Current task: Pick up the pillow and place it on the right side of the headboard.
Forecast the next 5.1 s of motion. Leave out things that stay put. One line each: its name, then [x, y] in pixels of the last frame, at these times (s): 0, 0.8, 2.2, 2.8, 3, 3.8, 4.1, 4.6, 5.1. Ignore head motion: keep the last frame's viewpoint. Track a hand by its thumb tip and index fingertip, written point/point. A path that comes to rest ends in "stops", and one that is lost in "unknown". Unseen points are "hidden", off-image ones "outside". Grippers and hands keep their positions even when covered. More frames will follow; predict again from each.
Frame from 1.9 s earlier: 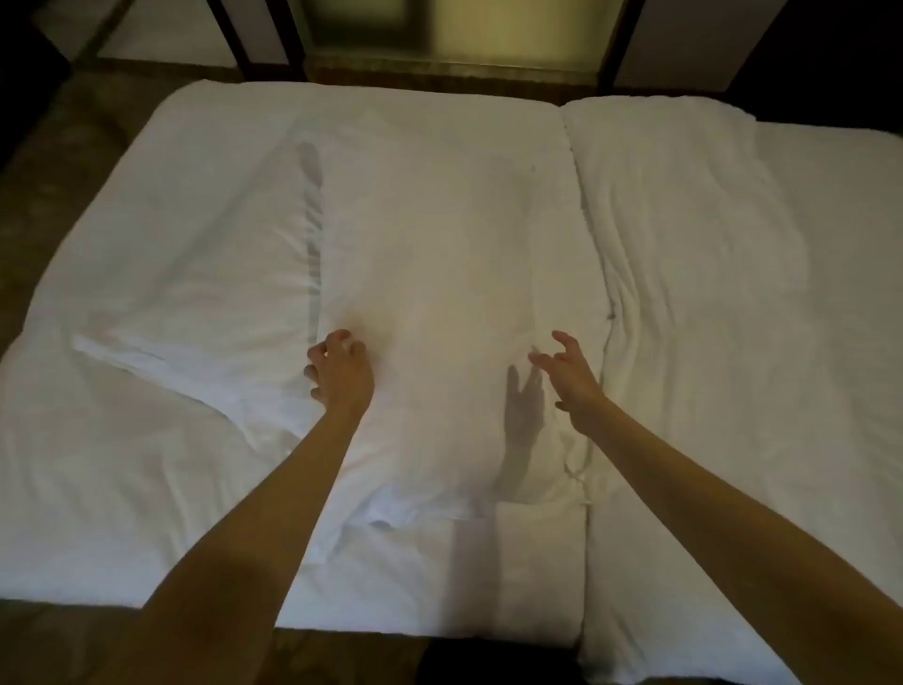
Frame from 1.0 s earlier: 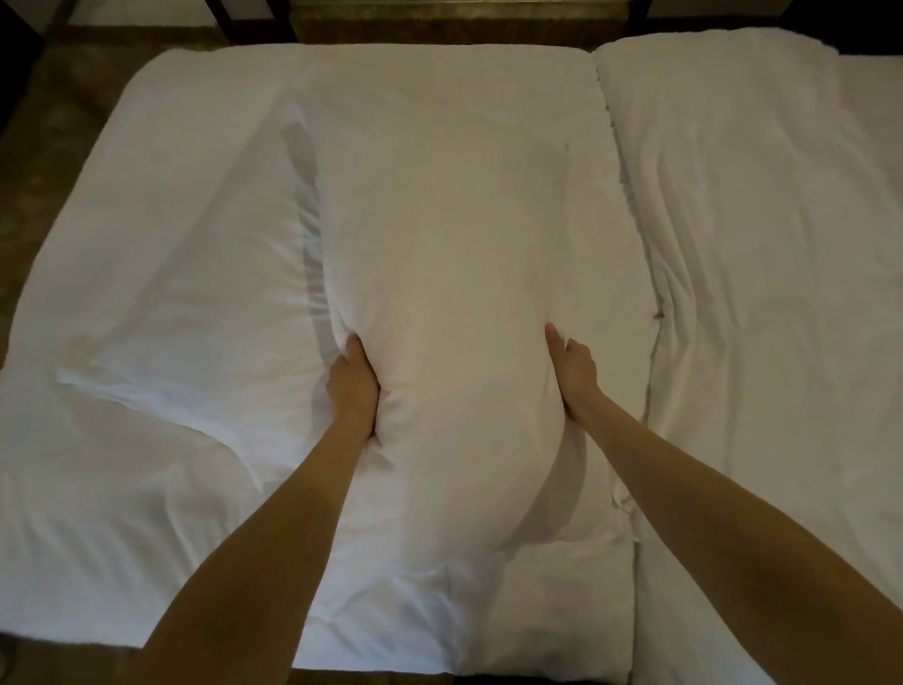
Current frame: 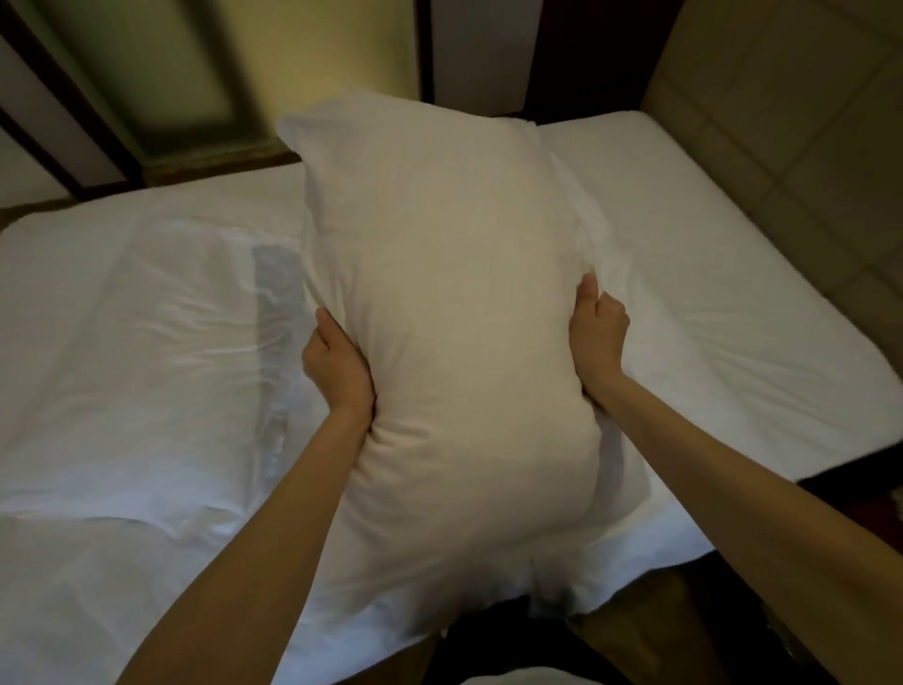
plump white pillow: [459, 339] [793, 343] [718, 114] [714, 135] [695, 161] [721, 131] [707, 139] [711, 133] [717, 125]
left hand: [317, 311]/[352, 322] [699, 284]/[729, 315] [676, 58]/[680, 79] [683, 101]/[671, 120] [675, 121]/[659, 136] [692, 80]/[686, 89] [706, 81]/[690, 91] [695, 117]/[680, 116] [701, 124]/[703, 125]
right hand: [591, 277]/[571, 320] outside outside/[845, 13] [783, 28]/[786, 38] [758, 89]/[761, 88] [805, 1]/outside [788, 57]/[788, 66] [806, 72]/[816, 81] [815, 130]/[819, 106]

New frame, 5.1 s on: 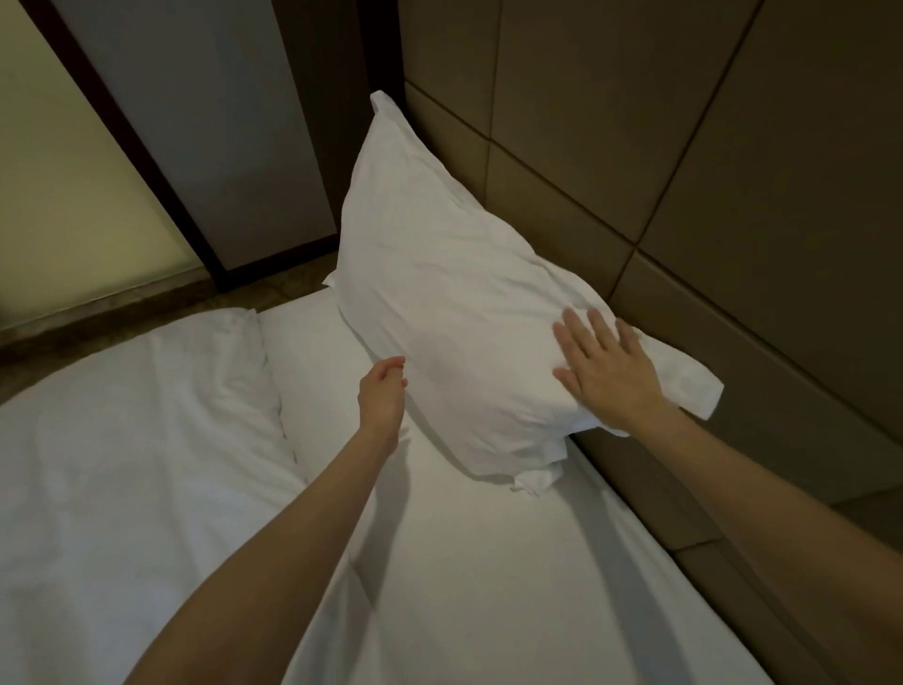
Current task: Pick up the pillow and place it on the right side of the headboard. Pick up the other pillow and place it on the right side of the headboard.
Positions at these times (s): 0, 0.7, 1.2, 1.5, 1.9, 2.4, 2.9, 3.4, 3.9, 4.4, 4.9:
left hand: [392, 370]/[406, 361] [362, 529]/[402, 510] outside outside unknown
right hand: [558, 369]/[559, 324] [613, 526]/[590, 486] outside outside outside unknown

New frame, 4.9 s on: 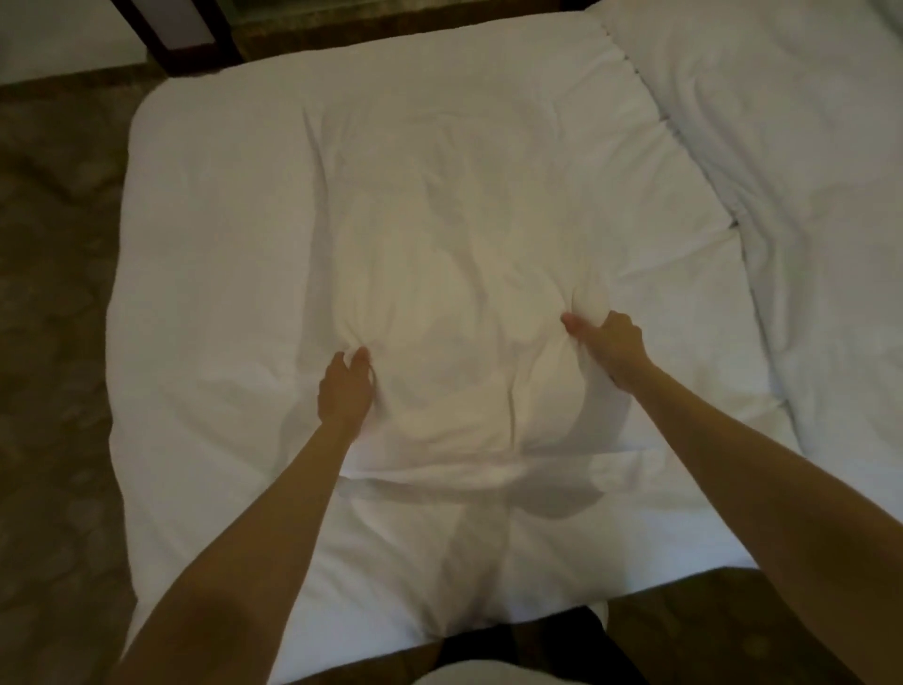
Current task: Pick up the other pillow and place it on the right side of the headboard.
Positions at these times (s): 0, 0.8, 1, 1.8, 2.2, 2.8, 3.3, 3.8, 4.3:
flat white pillow: [459, 290] [530, 397] [526, 391] [547, 385] [818, 357] outside outside outside outside
left hand: [358, 349]/[355, 359] [427, 503]/[414, 492] [432, 397]/[411, 407] [444, 309]/[415, 315] [716, 248]/[675, 253] outside outside outside outside
right hand: [563, 312]/[592, 325] [653, 434]/[679, 433] [632, 363]/[666, 356] [631, 304]/[641, 320] outside outside outside outside outside

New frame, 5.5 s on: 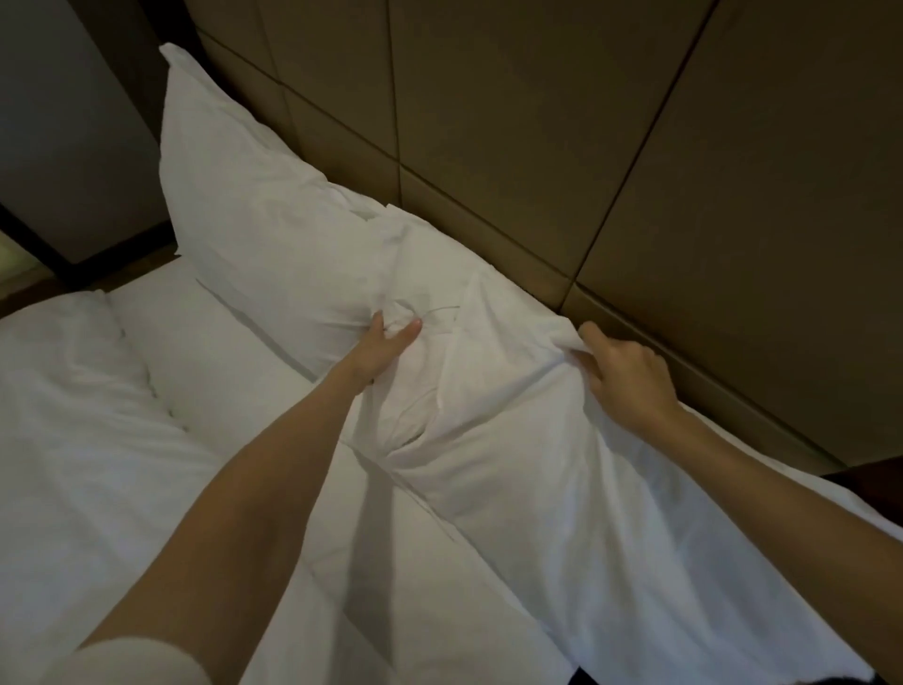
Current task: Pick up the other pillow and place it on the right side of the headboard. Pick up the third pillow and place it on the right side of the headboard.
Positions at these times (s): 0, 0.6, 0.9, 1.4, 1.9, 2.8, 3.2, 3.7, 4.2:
flat white pillow: [578, 466] [558, 448] [561, 464] [574, 540] outside [417, 675] [474, 602] [550, 479] [537, 468]
left hand: [419, 316]/[391, 309] [361, 277]/[378, 294] [380, 303]/[378, 302] [434, 333]/[428, 325] [206, 529]/[201, 511] [256, 472]/[241, 466] [243, 385]/[248, 369] [354, 377]/[346, 352] [385, 342]/[383, 303]
right hand: [579, 353]/[585, 343] [551, 326]/[550, 316] [541, 349]/[550, 339] [491, 462]/[485, 431] [449, 535]/[450, 511] [436, 557]/[458, 537] [498, 508]/[531, 490] [573, 423]/[607, 383] [534, 392]/[566, 346]

